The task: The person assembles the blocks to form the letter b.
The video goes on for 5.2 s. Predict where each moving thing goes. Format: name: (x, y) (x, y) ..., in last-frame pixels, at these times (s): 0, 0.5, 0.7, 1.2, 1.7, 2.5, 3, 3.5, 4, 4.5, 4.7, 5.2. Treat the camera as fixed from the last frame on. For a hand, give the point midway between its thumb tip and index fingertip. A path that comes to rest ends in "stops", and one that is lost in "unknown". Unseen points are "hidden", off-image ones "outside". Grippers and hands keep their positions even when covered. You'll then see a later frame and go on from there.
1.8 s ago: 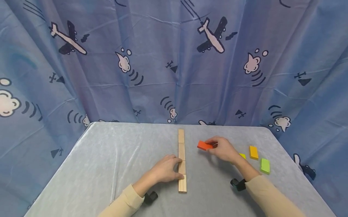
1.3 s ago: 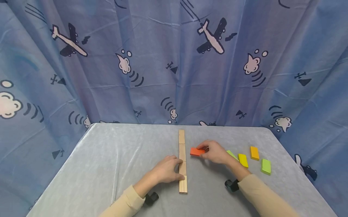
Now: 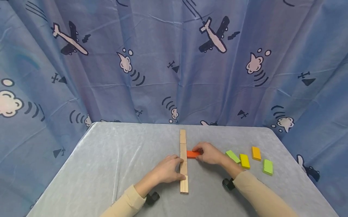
light green block: (233, 157) (233, 157) (233, 157) (233, 157) (233, 157) (228, 156) (218, 156) (211, 158) stops
right hand: (200, 154) (211, 152) (217, 153) (231, 153) (236, 155) (230, 156) (221, 155) (214, 158) (212, 159) (213, 158) (214, 158) (216, 156)

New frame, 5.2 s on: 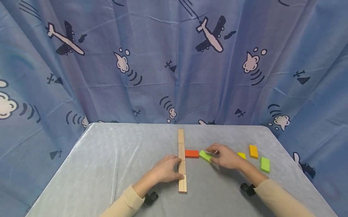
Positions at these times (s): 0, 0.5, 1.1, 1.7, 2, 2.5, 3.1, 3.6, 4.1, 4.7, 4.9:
yellow block: (243, 157) (243, 157) (243, 157) (242, 159) (240, 159) (231, 161) (221, 165) (217, 168) stops
right hand: (213, 154) (228, 153) (245, 153) (246, 159) (244, 159) (235, 161) (225, 165) (222, 167) (221, 168) (228, 166) (236, 165)

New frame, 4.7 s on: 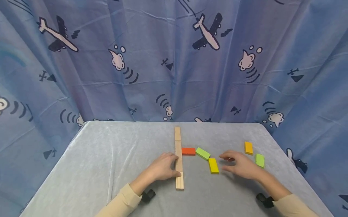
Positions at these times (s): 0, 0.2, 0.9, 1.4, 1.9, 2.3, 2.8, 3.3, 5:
light green block: (260, 160) (260, 160) (260, 160) (260, 160) (255, 161) (247, 162) (237, 164) (225, 168) (212, 181)
right hand: (225, 162) (233, 161) (258, 158) (264, 160) (259, 162) (251, 162) (241, 164) (229, 167) (220, 182)

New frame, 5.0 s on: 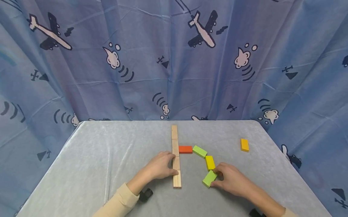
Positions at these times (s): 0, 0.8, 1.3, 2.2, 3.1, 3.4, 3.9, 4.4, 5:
orange-yellow block: (245, 145) (245, 145) (245, 145) (245, 145) (241, 144) (236, 145) (225, 147) (213, 150) (201, 162)
right hand: (216, 180) (226, 165) (238, 151) (248, 142) (249, 145) (244, 146) (231, 148) (220, 151) (208, 163)

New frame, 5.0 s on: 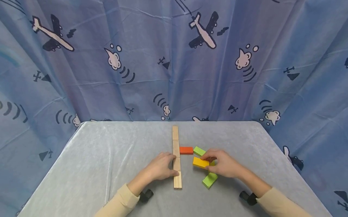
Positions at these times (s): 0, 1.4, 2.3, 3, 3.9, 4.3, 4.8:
orange-yellow block: (201, 163) (190, 183) stops
right hand: (209, 164) (197, 183) (217, 178) (213, 180) (218, 167) (218, 164) (215, 165)

